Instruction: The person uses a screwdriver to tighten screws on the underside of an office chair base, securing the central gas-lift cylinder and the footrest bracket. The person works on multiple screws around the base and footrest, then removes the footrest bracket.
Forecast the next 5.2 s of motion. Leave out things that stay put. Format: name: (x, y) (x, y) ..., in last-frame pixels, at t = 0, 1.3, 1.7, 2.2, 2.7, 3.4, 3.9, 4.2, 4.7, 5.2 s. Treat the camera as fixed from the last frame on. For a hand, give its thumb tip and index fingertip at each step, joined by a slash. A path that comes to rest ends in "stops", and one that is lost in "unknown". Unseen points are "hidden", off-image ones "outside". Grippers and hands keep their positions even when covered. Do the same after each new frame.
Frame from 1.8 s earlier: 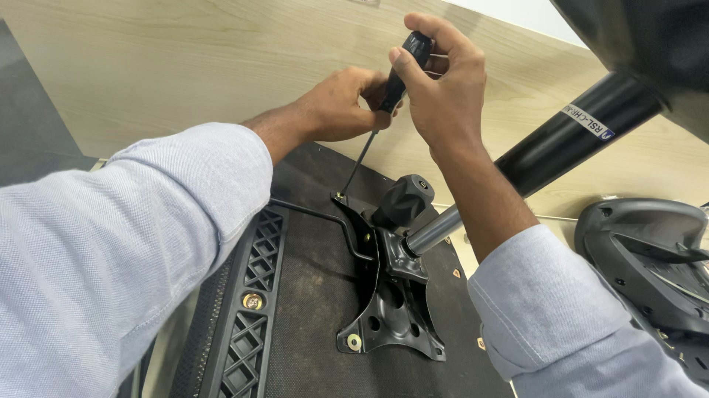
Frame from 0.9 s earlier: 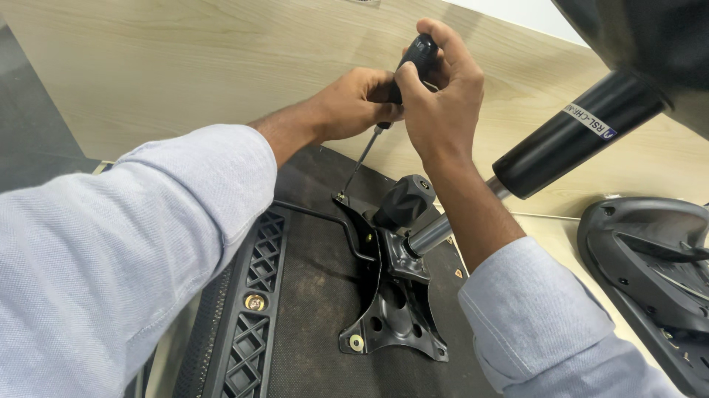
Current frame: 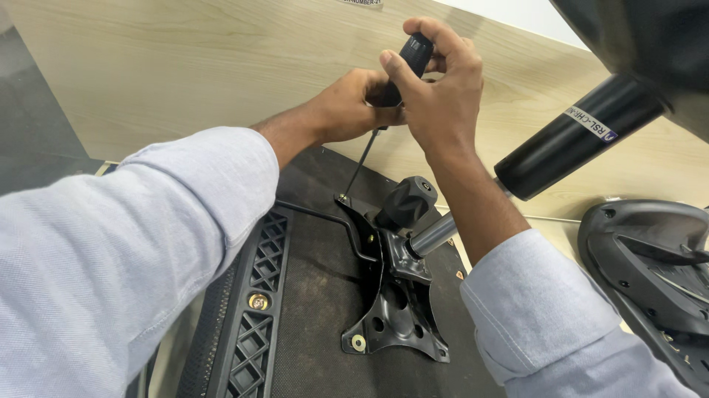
long black-handled screwdriver: (387, 108) (385, 106) (390, 109) (381, 104) (393, 114) (398, 116) (390, 118) (396, 141) (418, 204) (430, 215)
left hand: (408, 115)/(407, 105) (405, 119)/(382, 104) (406, 116)/(403, 114) (409, 120)/(395, 108) (343, 186)/(356, 162) (326, 205)/(345, 188) (329, 199)/(343, 190) (334, 204)/(341, 197) (337, 194)/(338, 196) (348, 199)/(344, 194)
right hand: (386, 54)/(406, 25) (397, 57)/(415, 17) (399, 54)/(410, 29) (387, 58)/(400, 26) (414, 68)/(425, 40) (425, 74)/(434, 26) (403, 64)/(410, 24) (400, 101)/(423, 61) (431, 204)/(453, 181) (446, 217)/(464, 204)

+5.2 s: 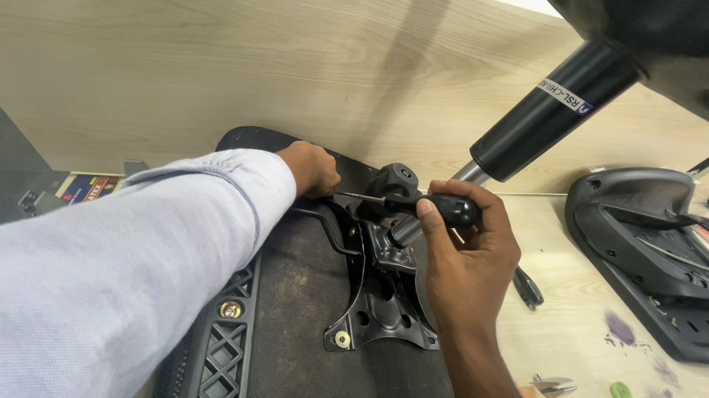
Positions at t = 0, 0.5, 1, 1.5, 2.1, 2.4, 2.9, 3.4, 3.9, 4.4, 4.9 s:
left hand: (327, 192)/(323, 187) (325, 181)/(325, 174) (324, 182)/(322, 182) (327, 192)/(329, 184) (322, 184)/(319, 184) (335, 186)/(334, 179) (328, 172)/(332, 171) (333, 190)/(340, 187) (325, 175)/(323, 178) (325, 181)/(323, 179) (321, 183)/(327, 181)
right hand: (422, 205)/(440, 189) (422, 204)/(438, 193) (416, 207)/(430, 197) (417, 208)/(433, 198) (417, 211)/(433, 201) (419, 209)/(434, 200) (420, 210)/(436, 201) stops

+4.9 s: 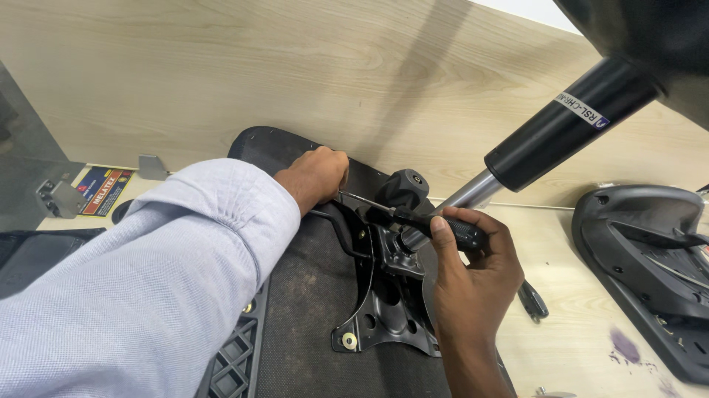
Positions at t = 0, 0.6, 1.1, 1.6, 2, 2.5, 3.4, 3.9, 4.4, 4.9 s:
long black-handled screwdriver: (413, 219) (413, 217) (411, 220) (413, 219) (413, 220) (413, 219) (419, 227) (424, 240) (468, 264) (508, 280)
left hand: (333, 186)/(338, 185) (339, 180)/(334, 177) (337, 170)/(338, 173) (339, 187)/(334, 186) (342, 187)/(340, 182) (347, 172)/(339, 174) (373, 177)/(362, 177) (369, 219)/(362, 216) (370, 195)/(354, 199) (363, 193)/(346, 196)
right hand: (436, 221)/(451, 215) (432, 221)/(449, 214) (434, 220)/(449, 216) (433, 221)/(447, 215) (435, 220)/(448, 215) (435, 220)/(450, 215) (449, 223)/(472, 213) (469, 232)/(488, 222) (533, 269)/(520, 279) (558, 316)/(541, 318)

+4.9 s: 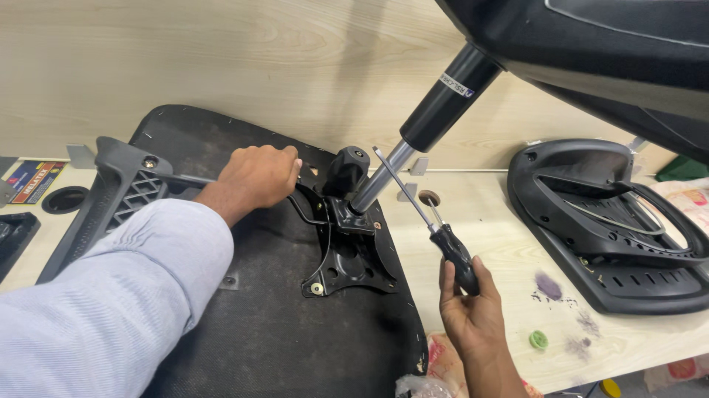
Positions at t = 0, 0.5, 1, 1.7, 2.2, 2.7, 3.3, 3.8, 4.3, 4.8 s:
long black-handled screwdriver: (438, 232) (476, 245) (474, 233) (447, 248) (458, 269) (474, 213) (438, 154) (459, 169) (518, 164) (552, 182)
screwdriver with thick black handle: (436, 216) (436, 216) (436, 216) (436, 216) (511, 278) (516, 222) (427, 166) (439, 185) (522, 188) (597, 203)
chair base with gas-lift cylinder and mounting plate: (382, 177) (382, 177) (382, 177) (382, 177) (382, 177) (382, 177) (378, 183) (391, 199) (454, 204) (497, 211)
left hand: (297, 161)/(285, 166) (293, 158)/(280, 165) (290, 159)/(278, 164) (291, 159)/(276, 164) (292, 160)/(278, 164) (291, 162)/(275, 167) (293, 163)/(281, 176) (307, 169)/(296, 177) (365, 195)/(355, 194) (414, 194)/(398, 200)
right hand: (478, 258)/(465, 262) (494, 270)/(486, 268) (465, 248)/(469, 242) (446, 262)/(449, 249) (454, 285)/(470, 281) (453, 197)/(446, 196) (400, 145)/(400, 135) (417, 156)/(418, 149) (473, 160)/(478, 153) (513, 183)/(512, 172)

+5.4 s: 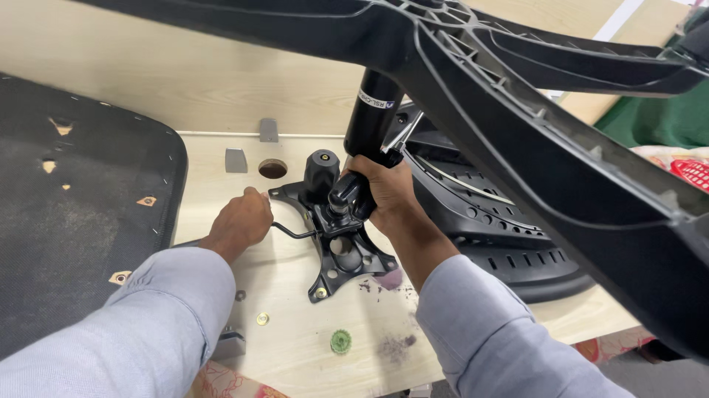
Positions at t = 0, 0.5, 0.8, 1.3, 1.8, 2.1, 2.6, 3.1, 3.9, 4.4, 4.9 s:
long black-handled screwdriver: (395, 156) (416, 193) (416, 243) (394, 318) (548, 355) (679, 350) outside outside (690, 366) outside outside
screwdriver with thick black handle: (360, 177) (372, 187) (379, 200) (363, 226) (389, 247) (442, 256) (496, 257) (494, 257) (443, 281) (319, 337) (176, 284)
chair base with gas-lift cylinder and mounting plate: (347, 186) (353, 187) (365, 204) stops
small brass screw: hidden hidden (268, 213) (276, 226) (353, 233) (394, 242) (446, 254) (438, 254) hidden hidden hidden
left hand: (264, 193)/(254, 206) (259, 196)/(252, 209) (268, 205)/(261, 217) (275, 218)/(280, 217) (349, 238)/(348, 225) (410, 245)/(403, 238) (438, 262)/(436, 253) (437, 260)/(431, 248) (385, 261)/(381, 262) (297, 264)/(304, 280) (150, 243)/(175, 258)
right hand: (348, 164)/(354, 155) (361, 164)/(369, 157) (369, 188)/(385, 169) (357, 217)/(374, 196) (387, 237)/(393, 213) (443, 240)/(437, 231) (497, 236)/(489, 249) (489, 238)/(487, 245) (436, 272)/(430, 267) (302, 337)/(309, 316) (229, 285)/(222, 274)

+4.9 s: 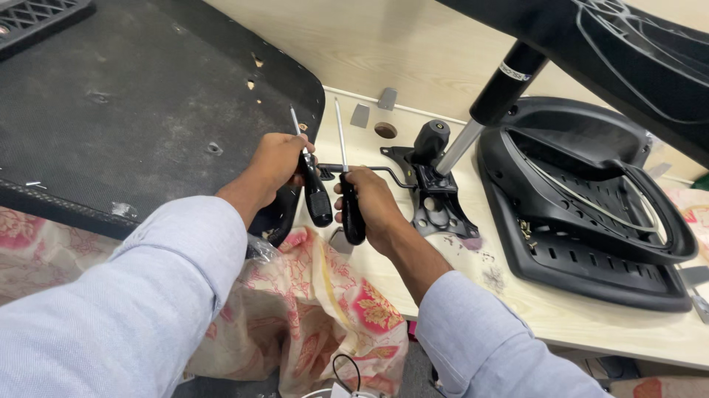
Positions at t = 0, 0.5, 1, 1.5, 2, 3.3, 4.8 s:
long black-handled screwdriver: (347, 180) (304, 110) (227, 73) outside stops
screwdriver with thick black handle: (309, 174) (266, 137) (228, 100) (219, 74) (176, 16) outside outside
left hand: (303, 137)/(313, 153) (260, 98)/(266, 116) (222, 63)/(226, 85) (204, 36)/(211, 57) (169, 4)/(170, 31) (134, 29)/(122, 33) (126, 24)/(133, 24)
right hand: (348, 176)/(340, 173) (323, 146)/(321, 148) (308, 159)/(321, 156) (280, 135)/(297, 125) (148, 10)/(178, 12) outside outside

